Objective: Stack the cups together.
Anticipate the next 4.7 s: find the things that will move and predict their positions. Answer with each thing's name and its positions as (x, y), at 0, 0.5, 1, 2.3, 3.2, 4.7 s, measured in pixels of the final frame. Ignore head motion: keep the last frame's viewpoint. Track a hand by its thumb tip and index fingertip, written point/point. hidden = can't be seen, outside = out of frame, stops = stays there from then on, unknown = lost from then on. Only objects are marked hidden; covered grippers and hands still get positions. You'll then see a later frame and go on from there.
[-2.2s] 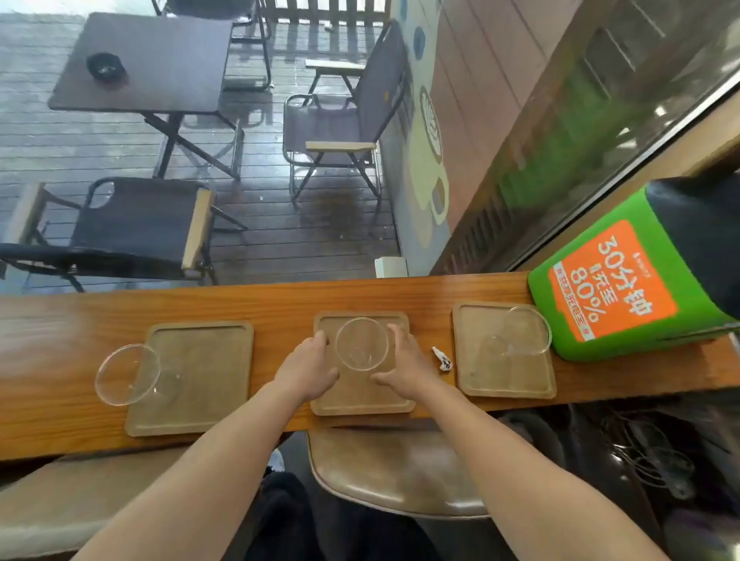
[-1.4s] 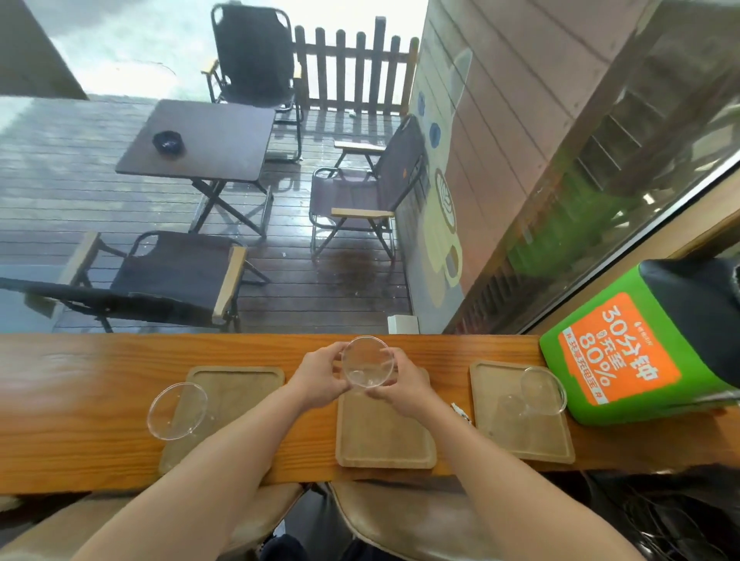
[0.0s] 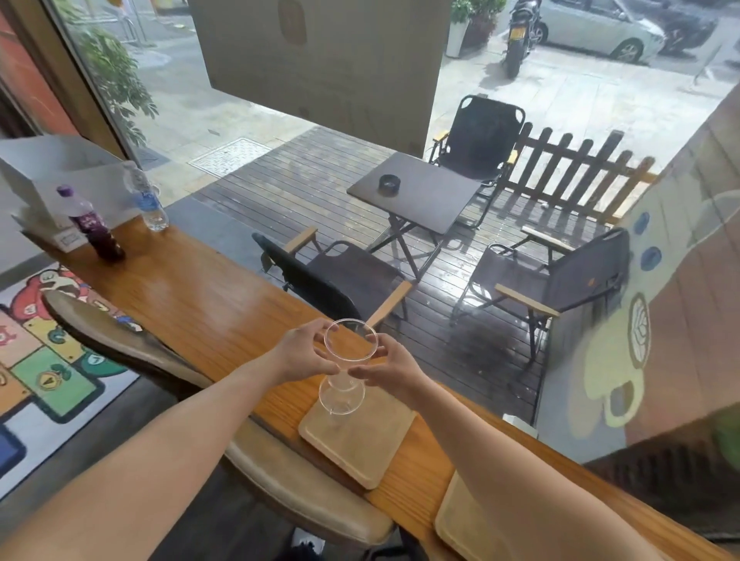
clear plastic cup: (349, 346) (347, 372) (344, 383) hidden hidden (343, 398)
clear plastic cup: outside outside outside outside outside (545, 433)
left hand: (344, 369)/(341, 329) (340, 393)/(340, 357) (335, 401)/(334, 370) (437, 390)/(438, 371) outside (535, 464)/(526, 416)
right hand: (346, 371)/(363, 340) (342, 394)/(358, 365) (336, 408)/(359, 382) (460, 408)/(471, 405) outside (536, 463)/(552, 442)

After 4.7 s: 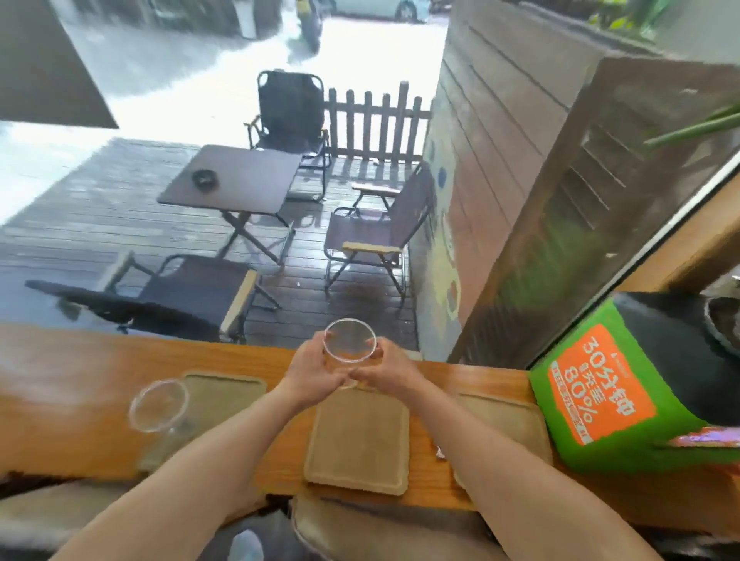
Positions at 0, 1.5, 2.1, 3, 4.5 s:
clear plastic cup: (161, 408) (161, 408) (161, 408) (165, 407) (176, 406)
clear plastic cup: (350, 347) (152, 382) (161, 396) (165, 405) (176, 403)
left hand: (349, 376)/(336, 340) (159, 407)/(151, 379) (166, 425)/(164, 383) (163, 436)/(167, 379) (183, 430)/(184, 391)
right hand: (347, 375)/(362, 352) (145, 411)/(175, 374) (158, 426)/(174, 401) (167, 434)/(189, 402) (162, 429)/(198, 392)

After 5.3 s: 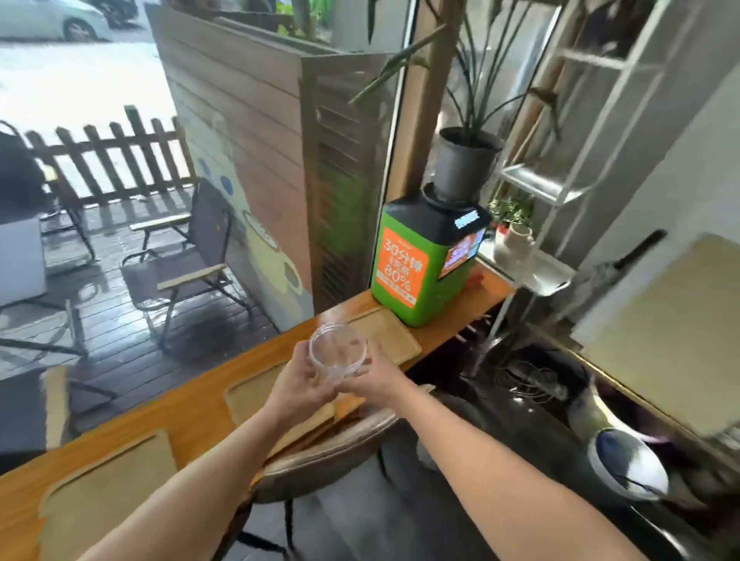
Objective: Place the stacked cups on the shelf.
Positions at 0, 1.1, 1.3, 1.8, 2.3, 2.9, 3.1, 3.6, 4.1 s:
clear plastic cup: (338, 352) (661, 378) (653, 332) (624, 261) (614, 231) (607, 219) (598, 220) (577, 233) (574, 236)
clear plastic cup: (338, 355) (657, 382) (650, 336) (622, 264) (613, 234) (607, 221) (598, 221) (577, 234) (574, 237)
clear plastic cup: (338, 349) (681, 375) (669, 326) (634, 252) (624, 223) (617, 210) (607, 211) (583, 225) (578, 230)
left hand: (351, 389)/(328, 347) (655, 420)/(633, 362) (642, 373)/(626, 326) (609, 296)/(602, 262) (602, 261)/(585, 238) (600, 249)/(578, 236) (599, 240)/(573, 238) (561, 263)/(547, 252) (553, 266)/(542, 258)
right hand: (329, 385)/(348, 345) (625, 396)/(645, 373) (625, 351)/(646, 332) (601, 281)/(610, 269) (595, 251)/(599, 241) (586, 249)/(582, 242) (576, 256)/(574, 248) (560, 262)/(557, 254) (560, 269)/(555, 259)

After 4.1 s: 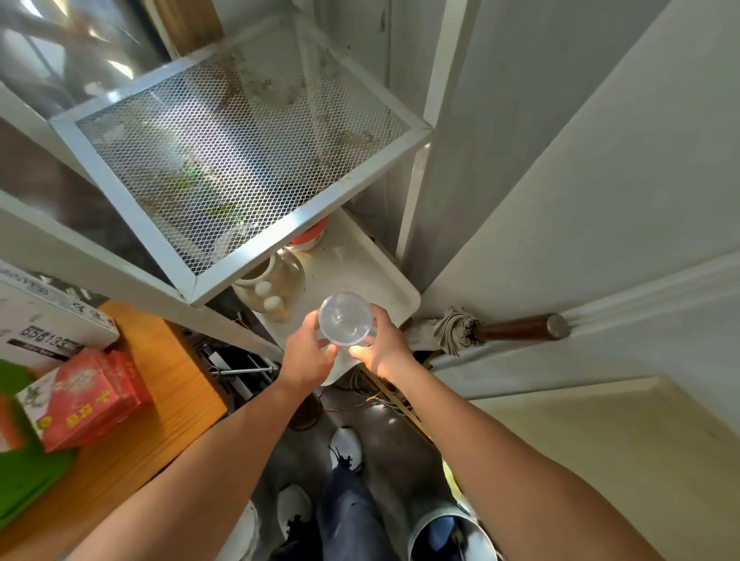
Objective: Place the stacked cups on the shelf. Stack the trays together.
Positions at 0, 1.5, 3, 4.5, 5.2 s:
clear plastic cup: (346, 320) (340, 336) stops
clear plastic cup: (346, 318) (337, 336) stops
left hand: (339, 344)/(329, 313) outside outside outside outside
right hand: (354, 351)/(364, 307) outside outside outside outside

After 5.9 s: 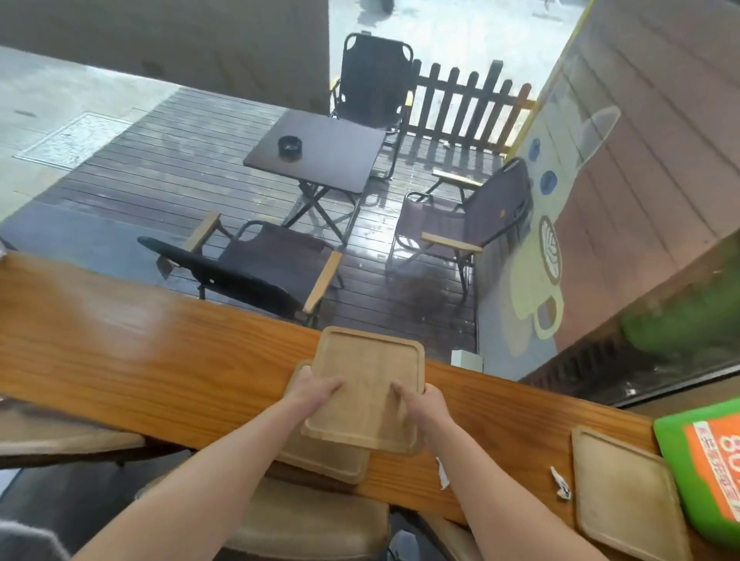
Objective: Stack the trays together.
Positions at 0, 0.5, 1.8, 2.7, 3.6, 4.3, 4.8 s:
square wooden tray: (365, 389) (331, 410) (331, 415) stops
square wooden tray: (630, 497) (630, 497) (630, 497) (630, 497) (625, 492) (612, 469) (446, 393)
left hand: (346, 375)/(324, 373) (311, 395)/(298, 396) (302, 401)/(291, 402) (526, 463)/(510, 460) (612, 487)/(586, 458) (610, 453)/(575, 430) (438, 384)/(406, 372)
right hand: (394, 379)/(402, 389) (355, 405)/(369, 417) (358, 415)/(369, 430) (556, 485)/(560, 503) (659, 512)/(687, 527) (650, 478)/(657, 502) (475, 396)/(488, 415)

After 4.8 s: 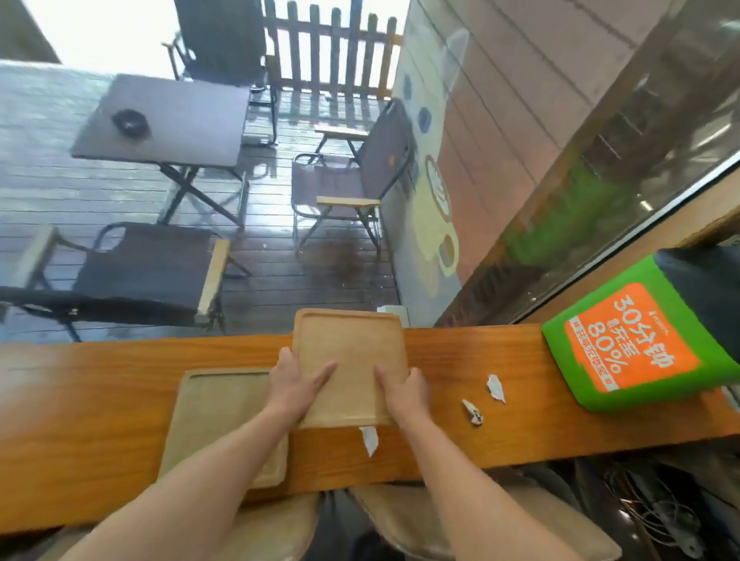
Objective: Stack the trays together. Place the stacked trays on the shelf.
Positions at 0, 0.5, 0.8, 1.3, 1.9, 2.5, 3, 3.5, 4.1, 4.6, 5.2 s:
square wooden tray: (225, 428) (225, 428) (225, 428) (225, 428) (236, 427) (231, 421) (259, 371) (396, 414) outside outside outside
square wooden tray: (227, 433) (227, 433) (227, 433) (227, 433) (239, 430) (234, 425) (261, 378) (394, 418) outside outside outside
square wooden tray: (349, 367) (220, 405) (225, 419) (232, 424) (232, 422) (226, 416) (254, 365) (398, 413) outside outside outside
left hand: (336, 361)/(303, 358) (198, 400)/(169, 406) (197, 423)/(170, 421) (193, 437)/(175, 430) (193, 424)/(175, 426) (175, 385)/(206, 399) (196, 323)/(217, 349) (354, 366)/(364, 378) outside outside outside
right hand: (376, 362)/(395, 374) (250, 393)/(280, 401) (251, 416)/(274, 420) (266, 428)/(293, 429) (269, 417)/(302, 426) (248, 404)/(281, 414) (281, 350)/(306, 368) (445, 419)/(455, 410) outside outside outside

